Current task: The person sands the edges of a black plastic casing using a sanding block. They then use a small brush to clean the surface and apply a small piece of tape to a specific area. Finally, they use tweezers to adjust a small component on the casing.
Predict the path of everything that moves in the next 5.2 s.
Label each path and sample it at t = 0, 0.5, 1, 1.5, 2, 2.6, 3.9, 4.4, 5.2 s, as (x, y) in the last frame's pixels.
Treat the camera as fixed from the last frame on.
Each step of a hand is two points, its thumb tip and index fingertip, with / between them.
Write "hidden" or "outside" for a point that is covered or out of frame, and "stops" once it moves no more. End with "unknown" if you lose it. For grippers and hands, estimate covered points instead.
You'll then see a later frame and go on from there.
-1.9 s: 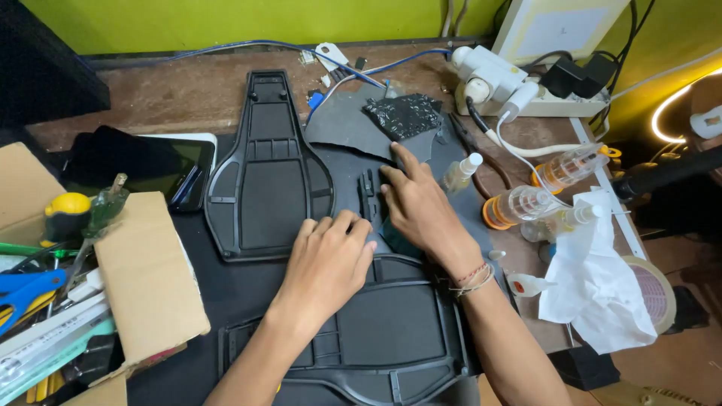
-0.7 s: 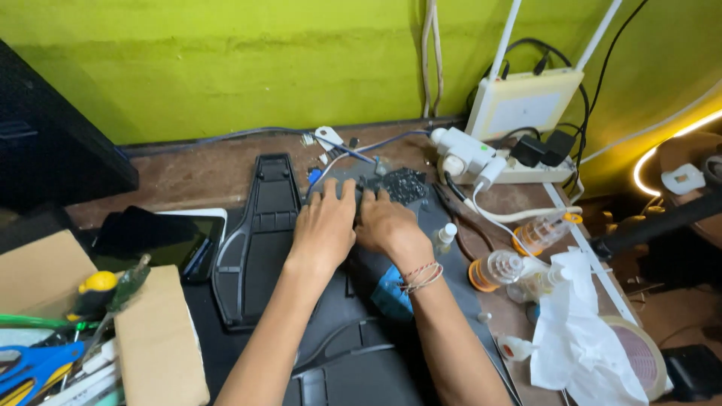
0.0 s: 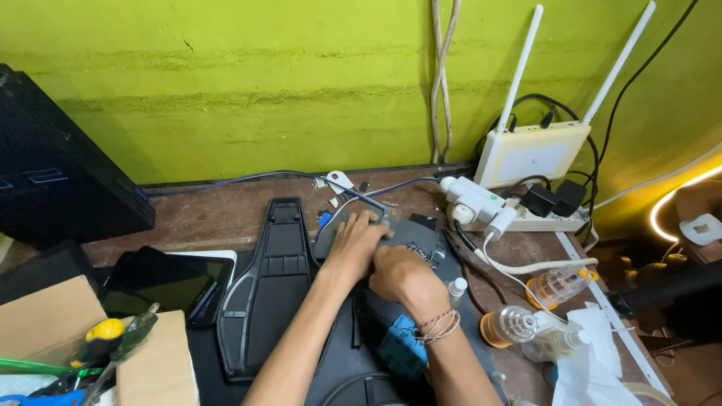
small folded grey sandpaper with blue backing: (390, 215) (372, 227) (328, 329) outside outside outside outside outside outside
crinkled black plastic packet: (415, 240) (410, 254) (405, 269) (400, 284) stops
black plastic casing: (367, 394) (367, 394) (367, 394) (367, 394) (367, 394) outside outside outside outside
left hand: (378, 249)/(387, 239) (364, 241)/(370, 237) (313, 335)/(312, 311) outside outside outside outside outside outside
right hand: (373, 275)/(387, 267) (377, 277)/(387, 276) (354, 356)/(342, 312) outside outside outside outside outside outside

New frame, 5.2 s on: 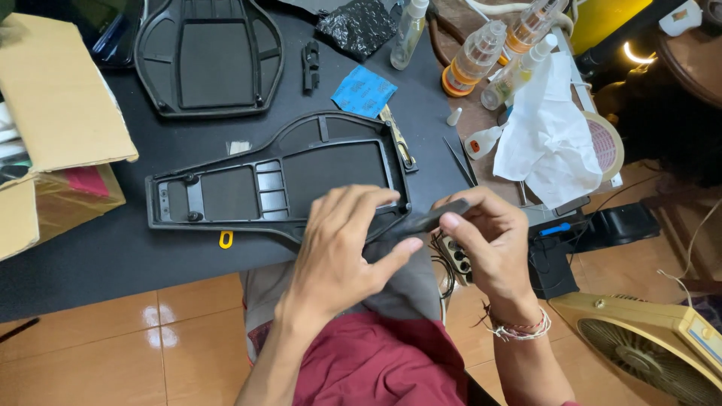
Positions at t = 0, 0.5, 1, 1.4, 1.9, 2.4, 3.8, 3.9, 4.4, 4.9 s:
small folded grey sandpaper with blue backing: (434, 218) (409, 221) (406, 221) stops
left hand: (416, 243)/(396, 201) (393, 237)/(392, 192) stops
right hand: (443, 216)/(445, 218) (416, 221)/(408, 199) (420, 221)/(405, 202) (420, 218)/(403, 200) (421, 224)/(404, 204) (420, 223)/(403, 200) (413, 220)/(399, 193) stops

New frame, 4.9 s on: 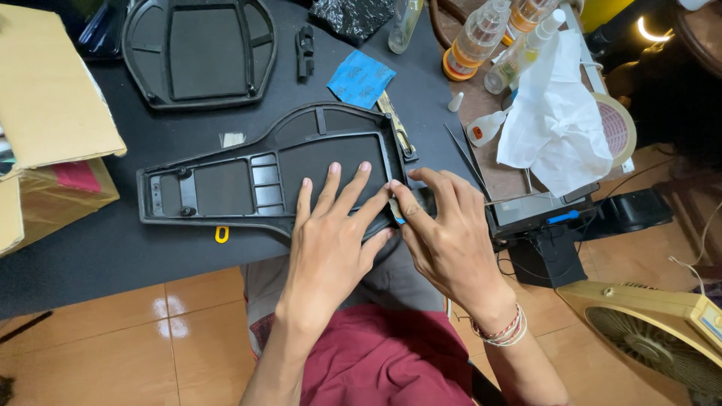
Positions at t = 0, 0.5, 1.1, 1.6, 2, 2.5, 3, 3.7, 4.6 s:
right hand: (405, 214)/(393, 182) (405, 214)/(394, 181) (401, 222)/(408, 183) (401, 220)/(406, 181) (409, 225)/(402, 179) (409, 238)/(405, 187) (408, 228)/(404, 184) (417, 238)/(405, 190) (438, 223)/(415, 178)

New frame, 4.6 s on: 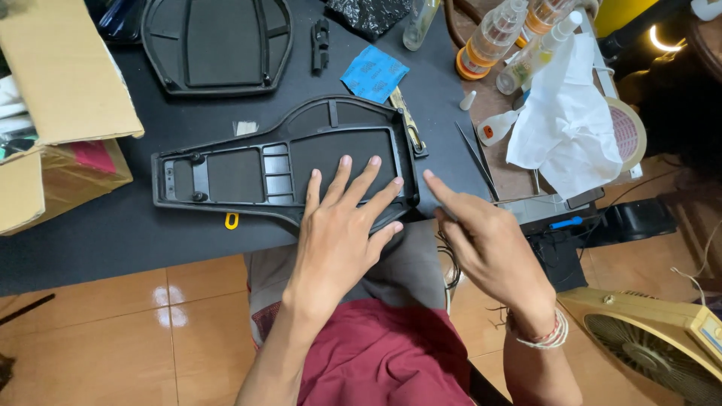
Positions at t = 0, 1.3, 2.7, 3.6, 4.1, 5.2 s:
right hand: (447, 218)/(426, 173) (428, 228)/(411, 179) (427, 230)/(411, 179) (431, 238)/(415, 187) (428, 230)/(409, 180) (433, 233)/(414, 183)

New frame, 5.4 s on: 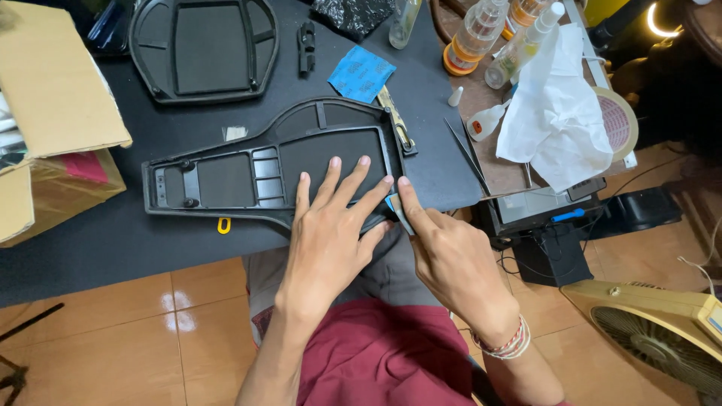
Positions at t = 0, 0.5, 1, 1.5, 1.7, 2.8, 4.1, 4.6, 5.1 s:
right hand: (421, 230)/(403, 181) (418, 217)/(396, 167) (427, 231)/(407, 180) (424, 225)/(403, 173) (427, 226)/(403, 173) (424, 234)/(405, 184) (430, 232)/(399, 179) stops

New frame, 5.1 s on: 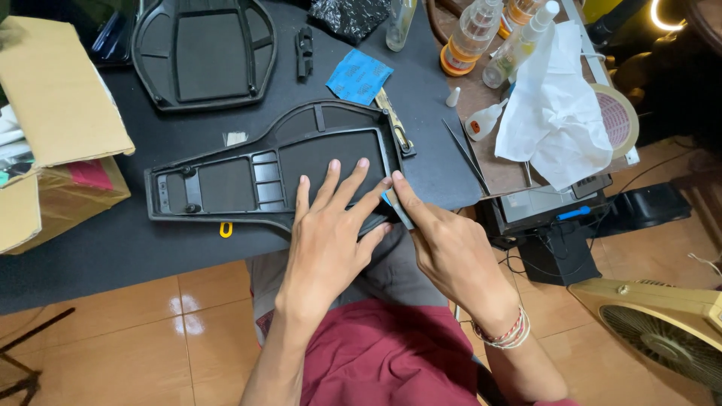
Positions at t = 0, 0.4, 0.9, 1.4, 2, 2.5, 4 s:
right hand: (426, 228)/(396, 176) (431, 234)/(404, 185) (427, 233)/(395, 178) (415, 224)/(395, 175) (411, 225)/(397, 175) (411, 228)/(406, 181) (431, 236)/(394, 181)

